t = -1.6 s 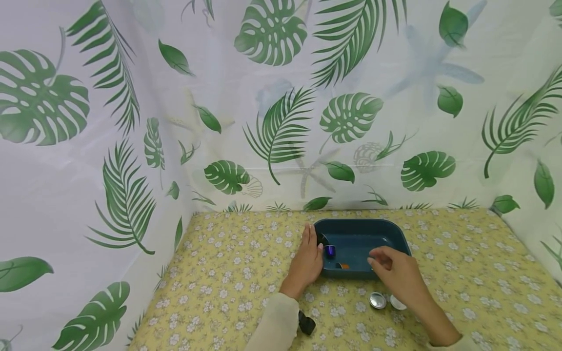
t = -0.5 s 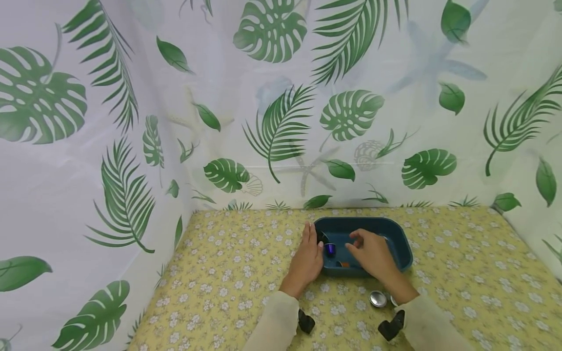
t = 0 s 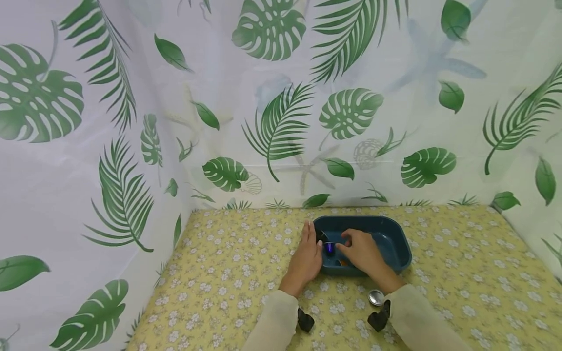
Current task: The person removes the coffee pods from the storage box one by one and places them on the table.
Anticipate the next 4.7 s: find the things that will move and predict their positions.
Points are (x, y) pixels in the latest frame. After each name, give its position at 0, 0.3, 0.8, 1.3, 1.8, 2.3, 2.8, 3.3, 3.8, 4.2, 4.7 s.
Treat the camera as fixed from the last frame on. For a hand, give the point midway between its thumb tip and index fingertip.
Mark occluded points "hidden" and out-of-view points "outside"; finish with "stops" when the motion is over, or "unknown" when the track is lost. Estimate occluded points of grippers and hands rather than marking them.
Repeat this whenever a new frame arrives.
blue-purple coffee pod with silver lid: (329, 248) (329, 248) (329, 245) (329, 245) (329, 244) (333, 246) (337, 246) (340, 243) (342, 243) (344, 245) (349, 248)
right hand: (342, 236) (338, 236) (335, 237) (333, 240) (334, 244) (335, 243) (339, 241) (342, 239) (344, 239) (347, 240) (351, 243)

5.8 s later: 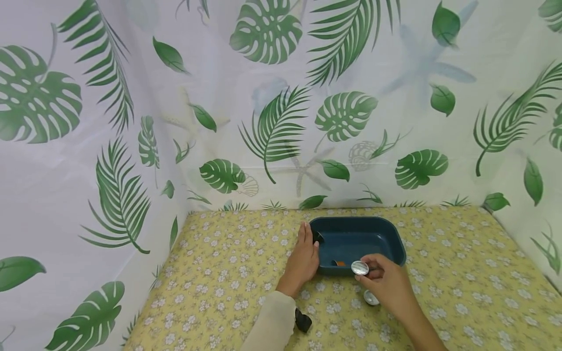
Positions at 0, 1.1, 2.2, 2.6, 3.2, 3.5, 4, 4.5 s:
blue-purple coffee pod with silver lid: (360, 268) (370, 297) (375, 317) stops
right hand: (360, 262) (368, 286) (371, 305) (372, 306) (373, 307) (373, 307) (374, 310) (384, 307)

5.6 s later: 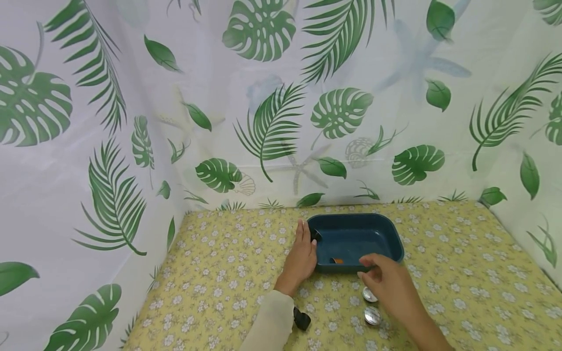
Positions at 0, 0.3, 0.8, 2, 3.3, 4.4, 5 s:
right hand: (361, 261) (355, 258) (351, 250) (340, 247) (336, 251) (335, 253) (338, 255)

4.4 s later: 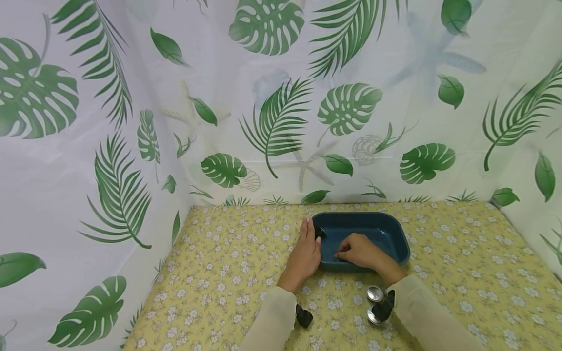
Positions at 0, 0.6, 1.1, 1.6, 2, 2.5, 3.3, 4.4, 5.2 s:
orange coffee pod with silver lid: hidden (341, 256) (341, 256) (341, 256) (339, 254) (341, 250) (346, 245) (357, 251) (364, 259)
right hand: (339, 251) (342, 254) (342, 252) (342, 252) (342, 247) (344, 243) (348, 239) (357, 245) (364, 252)

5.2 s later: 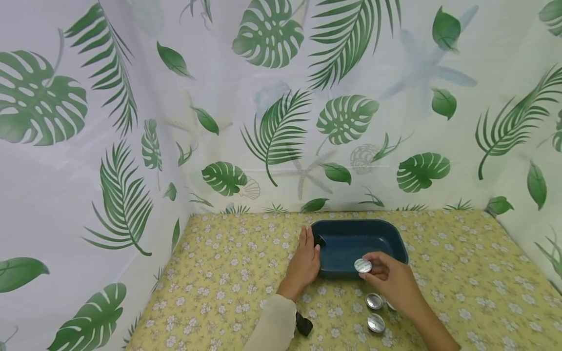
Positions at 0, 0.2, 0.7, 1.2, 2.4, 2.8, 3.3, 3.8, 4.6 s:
orange coffee pod with silver lid: (363, 265) (367, 267) (374, 277) (381, 287) (398, 313) (404, 322) (404, 326) (403, 328) (401, 330)
right hand: (363, 259) (366, 260) (373, 269) (379, 277) (396, 301) (400, 306) (400, 311) (399, 313) (397, 315)

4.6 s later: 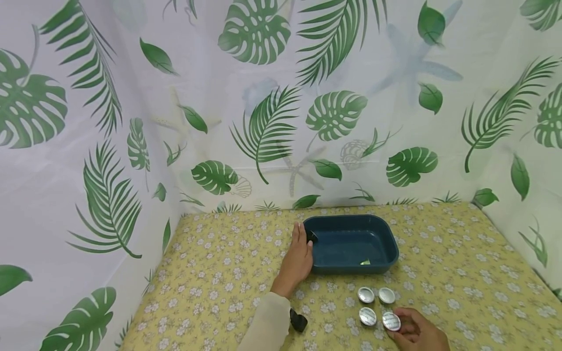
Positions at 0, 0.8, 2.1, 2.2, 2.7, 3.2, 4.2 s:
right hand: (388, 307) (398, 308) (371, 256) (368, 253) (363, 248) (365, 247) (367, 258)

